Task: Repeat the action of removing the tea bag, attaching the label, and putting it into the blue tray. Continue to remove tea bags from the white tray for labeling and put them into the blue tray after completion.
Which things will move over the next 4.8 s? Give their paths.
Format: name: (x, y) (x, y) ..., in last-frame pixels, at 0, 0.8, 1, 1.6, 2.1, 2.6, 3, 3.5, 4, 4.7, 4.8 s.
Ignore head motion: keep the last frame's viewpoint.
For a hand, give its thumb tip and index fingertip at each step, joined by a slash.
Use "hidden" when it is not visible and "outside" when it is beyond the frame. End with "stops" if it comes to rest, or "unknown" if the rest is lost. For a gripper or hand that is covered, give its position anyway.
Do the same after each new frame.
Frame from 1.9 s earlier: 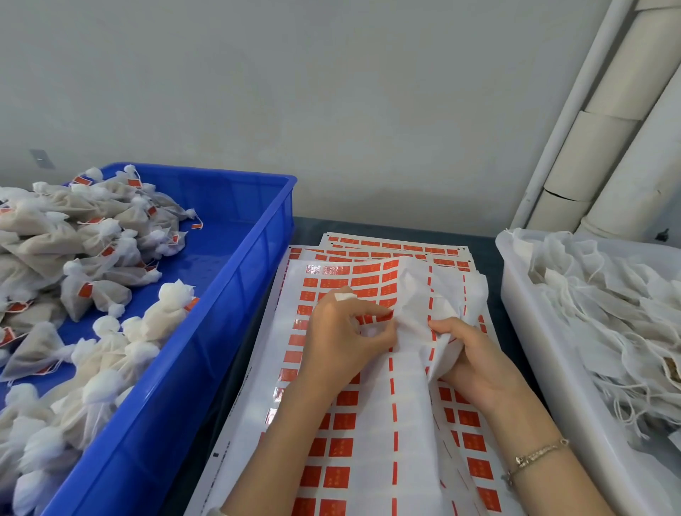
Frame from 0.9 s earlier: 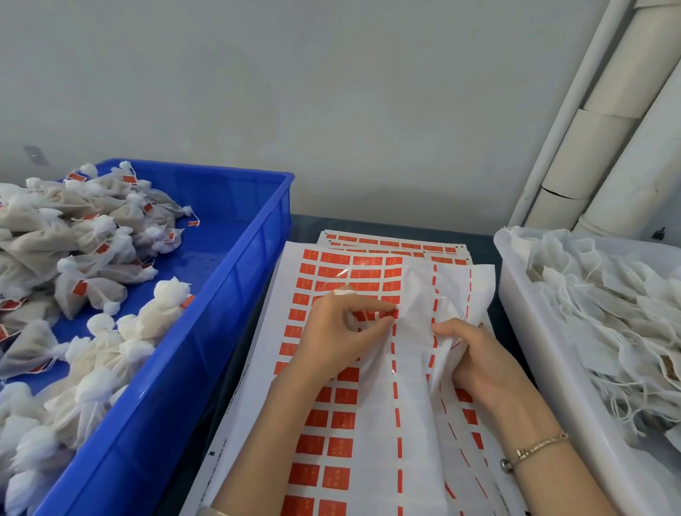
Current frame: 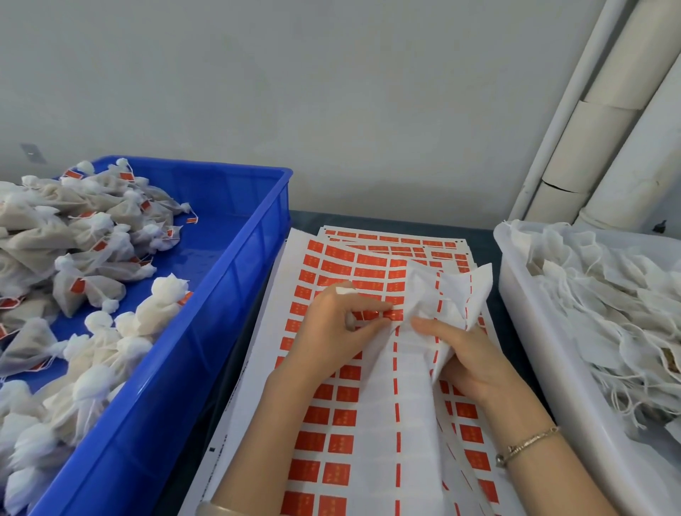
red sticker label: (392, 315) (392, 317) (393, 314) (394, 313) (395, 312) (393, 315) (393, 314) (379, 304) (378, 296) (407, 313) (410, 301)
left hand: (388, 318)/(391, 294) (386, 316)/(388, 301) (385, 314)/(388, 299) (392, 315)/(390, 298) (398, 316)/(394, 302) (401, 315)/(397, 313) (397, 313)/(398, 314) (377, 296)/(373, 300) (382, 290)/(376, 290) (405, 311)/(413, 303) (398, 289)/(414, 279)
right hand: (408, 323)/(414, 294) (402, 322)/(414, 294) (400, 325)/(412, 294) (402, 321)/(412, 294) (403, 319)/(413, 289) (407, 318)/(416, 290) (408, 319)/(416, 291) (405, 319)/(427, 293) (424, 303)/(460, 274) (404, 318)/(406, 305) (419, 307)/(422, 295)

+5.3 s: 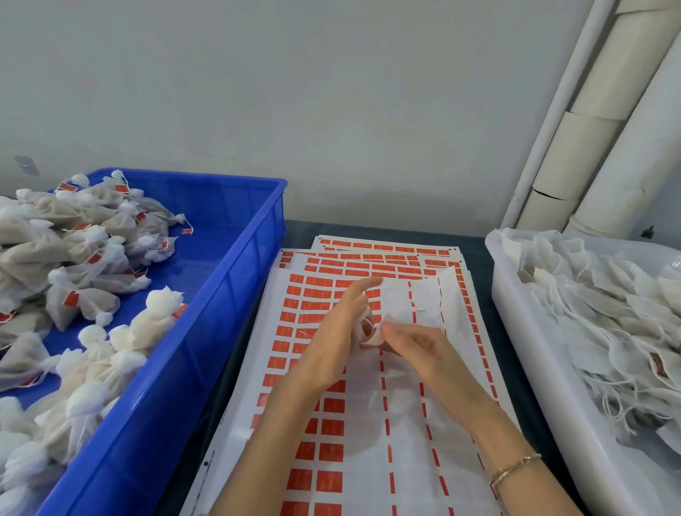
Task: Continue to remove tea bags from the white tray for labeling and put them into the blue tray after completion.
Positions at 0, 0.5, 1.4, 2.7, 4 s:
white drawstring tea bag: (364, 332) (363, 317) (369, 331) (361, 326) (359, 325)
red sticker label: (387, 322) (442, 280) (411, 318) (396, 313) (395, 313)
left hand: (376, 295)/(389, 275) (382, 312)/(386, 319) (410, 328)/(413, 323) (398, 316)/(399, 318) (395, 313)/(396, 315)
right hand: (383, 325)/(359, 341) (440, 287)/(397, 304) (407, 315)/(406, 312) (401, 317)/(401, 307) (412, 311)/(413, 296)

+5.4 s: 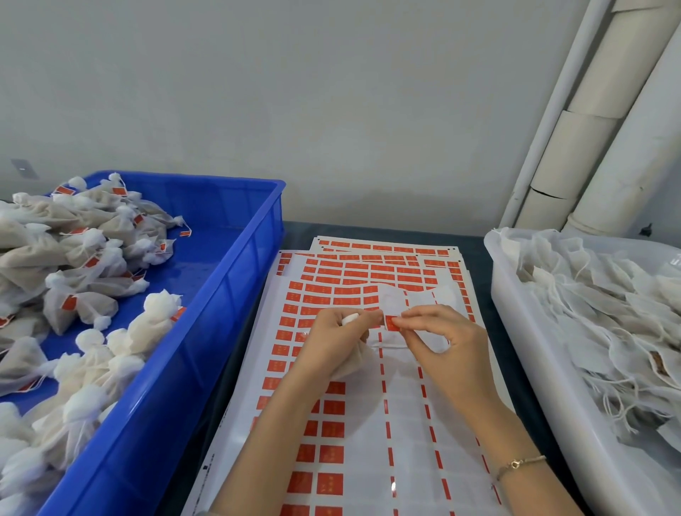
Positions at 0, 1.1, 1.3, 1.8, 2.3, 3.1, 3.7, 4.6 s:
white drawstring tea bag: (352, 353) (370, 355) (373, 346) (144, 314) (149, 333) hidden hidden (13, 432)
red sticker label: (393, 322) (411, 328) hidden hidden hidden hidden hidden hidden
white drawstring tea bag: hidden hidden hidden hidden hidden (630, 353) (543, 332) (352, 390)
left hand: (382, 309)/(381, 329) (379, 337)/(373, 312) (378, 338)/(364, 309) (26, 341)/(40, 303) (140, 344)/(149, 305) (592, 347)/(612, 330) (582, 278)/(571, 284) (353, 343)/(368, 344)
right hand: (396, 331)/(395, 313) (409, 316)/(407, 307) (375, 340)/(371, 316) (37, 346)/(67, 341) (232, 405)/(222, 401) (600, 361)/(621, 351) (607, 286)/(605, 273) (370, 359)/(368, 355)

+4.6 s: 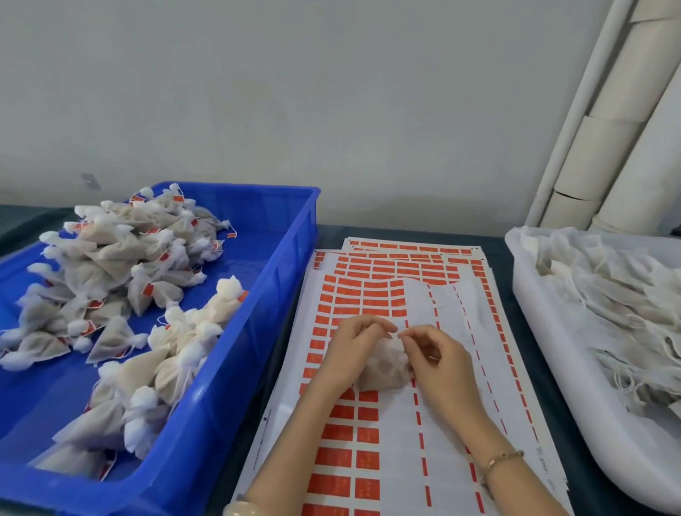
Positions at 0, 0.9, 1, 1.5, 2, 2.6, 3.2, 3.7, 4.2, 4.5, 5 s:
white drawstring tea bag: (384, 364) (380, 363) (379, 363) (381, 368) (412, 345) (376, 318) (396, 329) (397, 338) (403, 348) (405, 351) (398, 349)
left hand: (384, 324)/(397, 326) (396, 338)/(397, 335) (393, 336)/(396, 333) (391, 328)/(397, 326) (431, 356)/(426, 346) (387, 314)/(383, 306) (405, 341)/(406, 332) (390, 325)/(397, 327) (400, 326)/(412, 331) (403, 333)/(407, 339) (397, 329)/(402, 336)
right hand: (400, 338)/(398, 334) (411, 335)/(408, 334) (414, 333)/(407, 334) (431, 321)/(418, 322) (482, 305)/(469, 297) (427, 331)/(424, 331) (398, 345)/(396, 341) (416, 329)/(416, 333) (409, 333)/(415, 324) (414, 332)/(419, 322) (411, 337)/(418, 333)

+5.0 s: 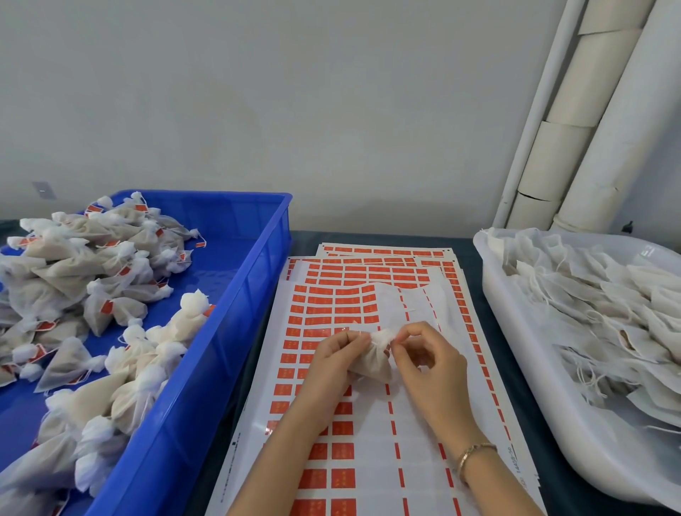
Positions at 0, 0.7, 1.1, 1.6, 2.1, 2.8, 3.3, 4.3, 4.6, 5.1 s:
sheet of red labels: (372, 399) (372, 399) (372, 399) (372, 399) (372, 399) (372, 399) (372, 399) (372, 387) (374, 386) (370, 369)
white drawstring tea bag: (373, 356) (373, 356) (369, 353) (366, 368) (367, 367) (372, 368) (360, 363) (322, 353) (332, 358) hidden
left hand: (371, 336)/(377, 342) (373, 335)/(384, 336) (370, 331)/(376, 331) (378, 343)/(387, 346) (396, 352)/(388, 331) (395, 361)/(390, 350) (377, 335)/(390, 337) (326, 319)/(337, 318) (331, 325)/(345, 326) (373, 321)/(373, 313)
right hand: (386, 344)/(392, 340) (383, 354)/(384, 339) (385, 353)/(384, 332) (379, 361)/(380, 339) (369, 359)/(376, 352) (389, 339)/(385, 356) (412, 327)/(424, 349) (365, 328)/(370, 295) (370, 338)/(381, 304) (378, 345)/(387, 318)

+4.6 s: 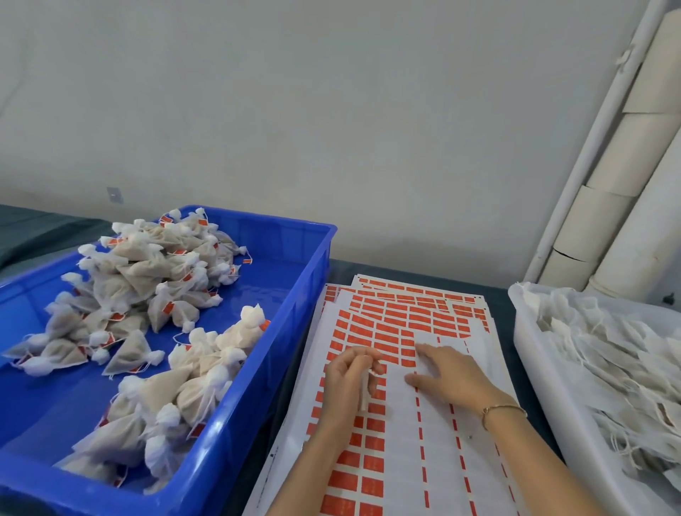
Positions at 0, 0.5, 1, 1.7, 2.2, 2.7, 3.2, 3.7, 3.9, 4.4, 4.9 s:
sheet of red labels: (400, 420) (399, 402) (398, 412) (400, 415) (401, 413) stops
white drawstring tea bag: (366, 385) hidden hidden (392, 366) (395, 365) (353, 331) (378, 342) (389, 356) (383, 357) (384, 371) (382, 361)
red sticker label: hidden hidden hidden (410, 375) (412, 374) (383, 328) (413, 345) (418, 349) (432, 350) (437, 349) (455, 343)
left hand: (368, 354)/(381, 357) (405, 357)/(406, 349) (415, 379)/(411, 352) (414, 376)/(416, 361) (417, 372)/(420, 363) (382, 321)/(376, 322) (412, 339)/(407, 338) (428, 355)/(427, 353) (425, 340)/(424, 336) (423, 333)/(430, 352) (425, 344)/(424, 346)
right hand: (400, 372)/(412, 341) (408, 380)/(418, 356) (414, 386)/(419, 350) (417, 382)/(418, 366) (420, 379)/(420, 362) (415, 383)/(420, 364) (418, 381)/(424, 356) (423, 363)/(425, 349) (437, 353)/(442, 341) (446, 342)/(428, 334) (464, 337)/(449, 331)

